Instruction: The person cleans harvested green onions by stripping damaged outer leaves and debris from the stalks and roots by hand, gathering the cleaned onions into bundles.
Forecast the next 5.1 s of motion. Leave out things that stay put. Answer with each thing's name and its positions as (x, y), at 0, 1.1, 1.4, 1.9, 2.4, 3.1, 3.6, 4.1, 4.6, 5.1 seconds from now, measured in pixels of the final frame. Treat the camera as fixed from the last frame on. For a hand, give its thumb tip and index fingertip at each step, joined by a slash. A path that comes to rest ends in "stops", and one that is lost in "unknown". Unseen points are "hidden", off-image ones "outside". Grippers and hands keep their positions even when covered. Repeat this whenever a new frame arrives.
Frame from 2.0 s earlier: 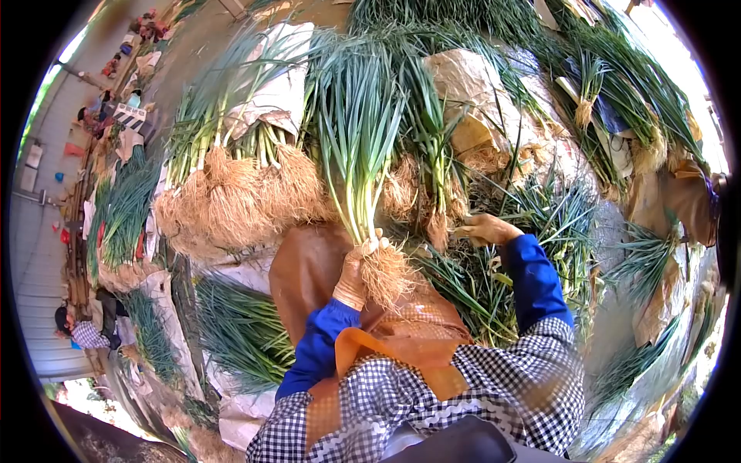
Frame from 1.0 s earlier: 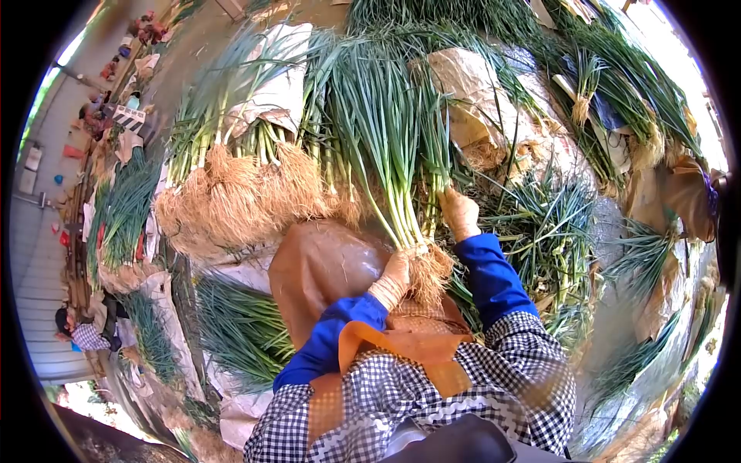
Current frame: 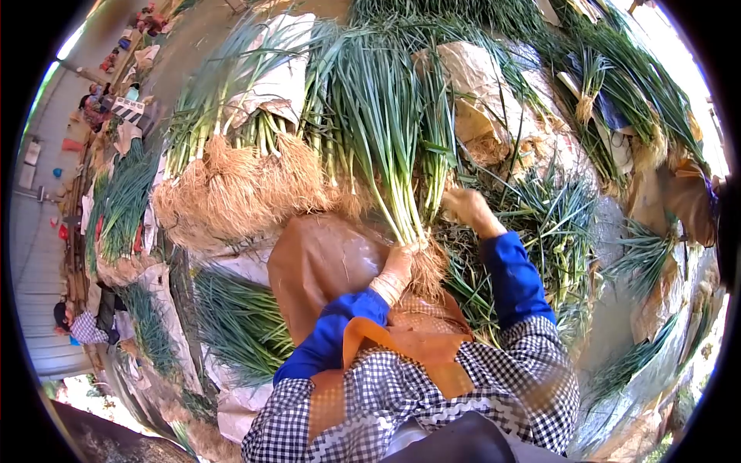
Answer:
left hand: (418, 240)/(422, 233) (402, 245)/(414, 237) (408, 245)/(417, 239) (403, 243)/(412, 230) (391, 238)/(408, 230) (404, 245)/(411, 233) (402, 244)/(411, 239) (405, 242)/(410, 237) (404, 239)/(410, 233) (401, 236)/(409, 230)
right hand: (440, 198)/(443, 202) (427, 184)/(422, 180) (410, 186)/(407, 179) (444, 200)/(447, 191) (438, 270)/(444, 268) (518, 167)/(508, 174) (437, 207)/(431, 209) (428, 173)/(429, 179) (467, 219)/(479, 216) (439, 285)/(448, 282)

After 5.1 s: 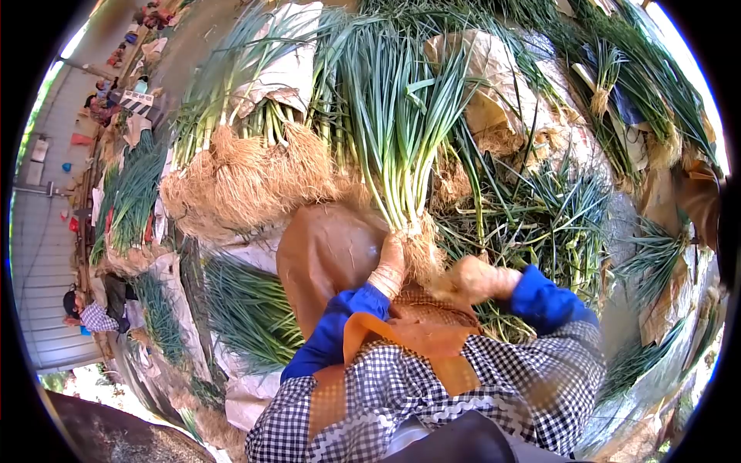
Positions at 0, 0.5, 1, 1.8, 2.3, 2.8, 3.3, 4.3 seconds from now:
large bunch of green onions: (398, 156) (405, 156) (414, 160) (411, 160) (391, 159) (411, 162) stops
left hand: (411, 227)/(419, 221) (413, 231)/(420, 224) (427, 240)/(428, 230) (421, 236)/(423, 227) (405, 234)/(414, 231) (416, 237)/(424, 234) (413, 238)/(421, 228) (409, 239)/(429, 229)
right hand: (448, 279)/(457, 276) (434, 191)/(430, 190) (442, 195)/(438, 194) (451, 279)/(454, 273) (433, 195)/(439, 195) (443, 201)/(439, 205) (451, 207)/(444, 206) (475, 200)/(468, 209)

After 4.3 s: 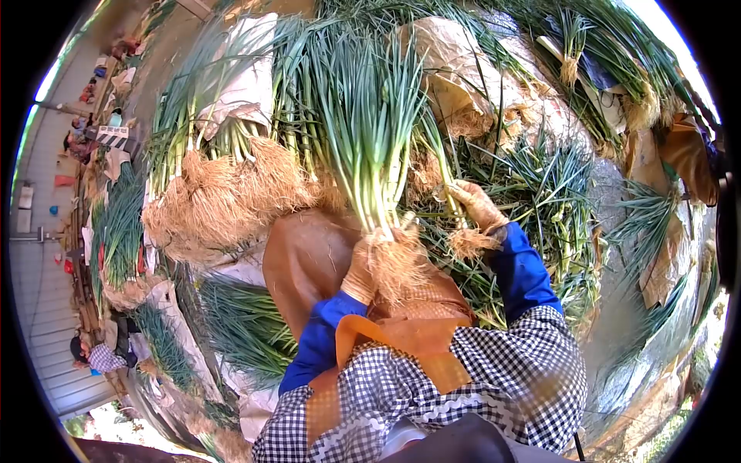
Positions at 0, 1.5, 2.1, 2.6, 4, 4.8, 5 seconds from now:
large bunch of green onions: (372, 156) (381, 161) (382, 170) (397, 171) (292, 193) (115, 336) (114, 424)
left hand: (384, 236)/(403, 222) (382, 235)/(398, 225) (396, 236)/(406, 232) (406, 243)/(417, 225) (314, 360)/(301, 344) (230, 393)/(225, 374) (177, 429)/(173, 407)
right hand: (448, 186)/(442, 197) (422, 193)/(418, 191) (396, 196)/(405, 178) (407, 263)/(401, 234) (337, 234)/(333, 209) (341, 247)/(338, 240) (327, 237)/(322, 230)

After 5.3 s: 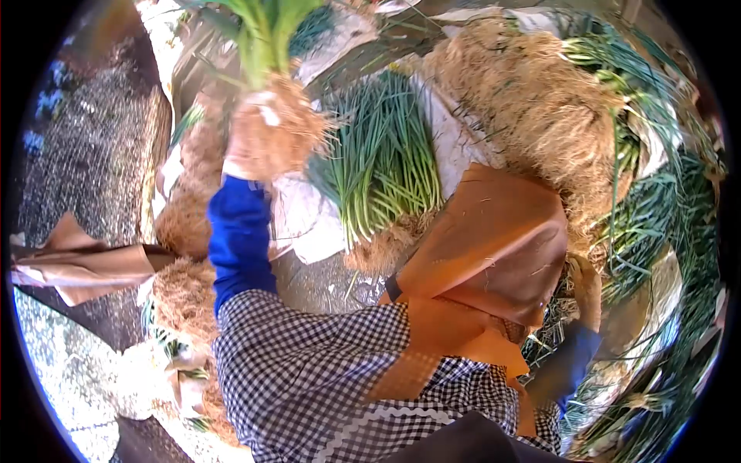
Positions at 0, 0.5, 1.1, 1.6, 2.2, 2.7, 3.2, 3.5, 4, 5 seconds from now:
large bunch of green onions: (269, 52) (390, 153) (387, 157) (387, 157) (387, 157) (387, 157) (387, 157) (387, 157) (387, 157) hidden
left hand: (267, 101)/(292, 81) (395, 211)/(398, 209) (365, 181)/(362, 180) (315, 180)/(318, 177) (355, 213)/(353, 211) (303, 336)/(305, 343) (351, 208)/(350, 207) (353, 187)/(354, 187) (310, 283)/(316, 282) (389, 224)/(386, 224)
right hand: (576, 264)/(575, 256) (563, 307)/(562, 309) (566, 272)/(569, 272) (562, 275)/(565, 273) (563, 286)/(564, 284) (560, 297)/(557, 296) (562, 301)/(559, 301) (557, 316)/(557, 314) (557, 305)/(556, 307) (603, 287)/(611, 285)

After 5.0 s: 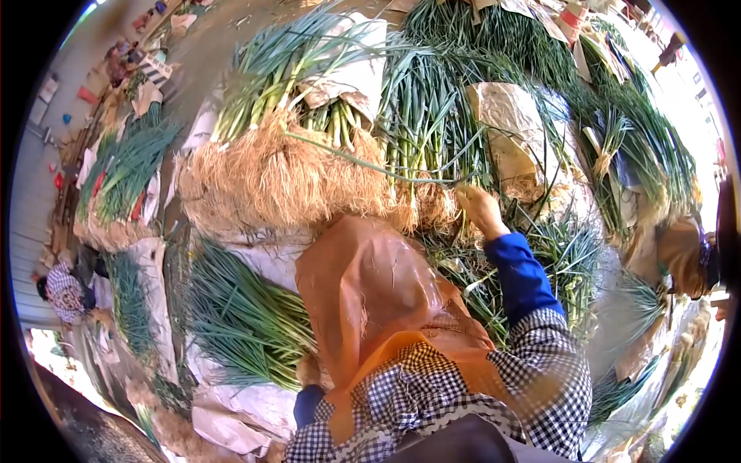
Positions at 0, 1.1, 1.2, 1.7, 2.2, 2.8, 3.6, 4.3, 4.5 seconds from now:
small bunch of green onions: hidden (474, 169) (488, 176) (508, 214) (475, 254) (480, 179) (477, 188) (471, 163) (435, 146)
left hand: (307, 354)/(306, 355) (444, 217)/(445, 204) (444, 215)/(445, 207) (467, 239)/(472, 241) (500, 308)/(501, 307) (470, 239)/(472, 237) (467, 249)/(474, 251) (463, 218)/(475, 221) (440, 203)/(449, 202)
right hand: (457, 203)/(462, 189) (464, 198)/(471, 197) (484, 198)/(481, 202) (511, 256)/(506, 261) (512, 306)/(513, 304) (475, 205)/(473, 206) (532, 278)/(541, 278) (496, 197)/(498, 192) (470, 198)/(472, 196)

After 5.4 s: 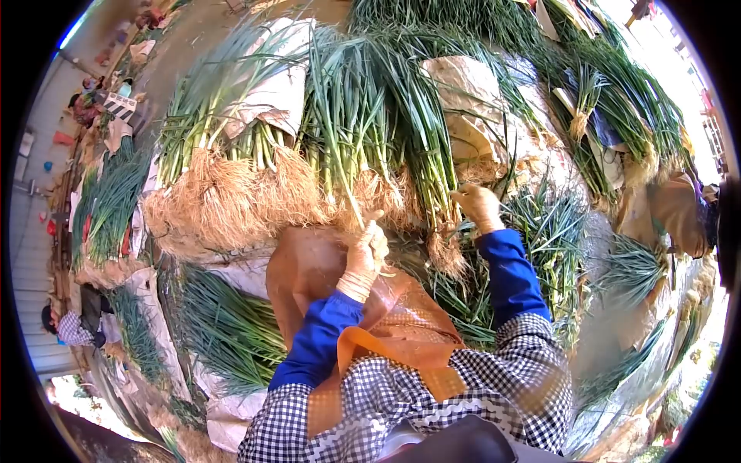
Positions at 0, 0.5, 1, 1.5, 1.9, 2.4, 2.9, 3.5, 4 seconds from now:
small bunch of green onions: (339, 168) (380, 184) (404, 182) (413, 179) (409, 183) (385, 167) (396, 183) (400, 179) (404, 179)
left hand: (371, 223)/(380, 215) (417, 240)/(428, 239) (410, 247)/(406, 242) (420, 257)/(411, 246) (409, 247)/(403, 241) (403, 239)/(407, 233) (425, 259)/(423, 255) (414, 250)/(419, 252) (414, 247)/(421, 246)
right hand: (454, 195)/(462, 192) (437, 211)/(432, 219) (432, 267)/(447, 283) (407, 207)/(418, 206) (460, 262)/(458, 271) (449, 192)/(462, 192) (428, 206)/(419, 209) (424, 193)/(425, 198) (493, 257)/(487, 264)

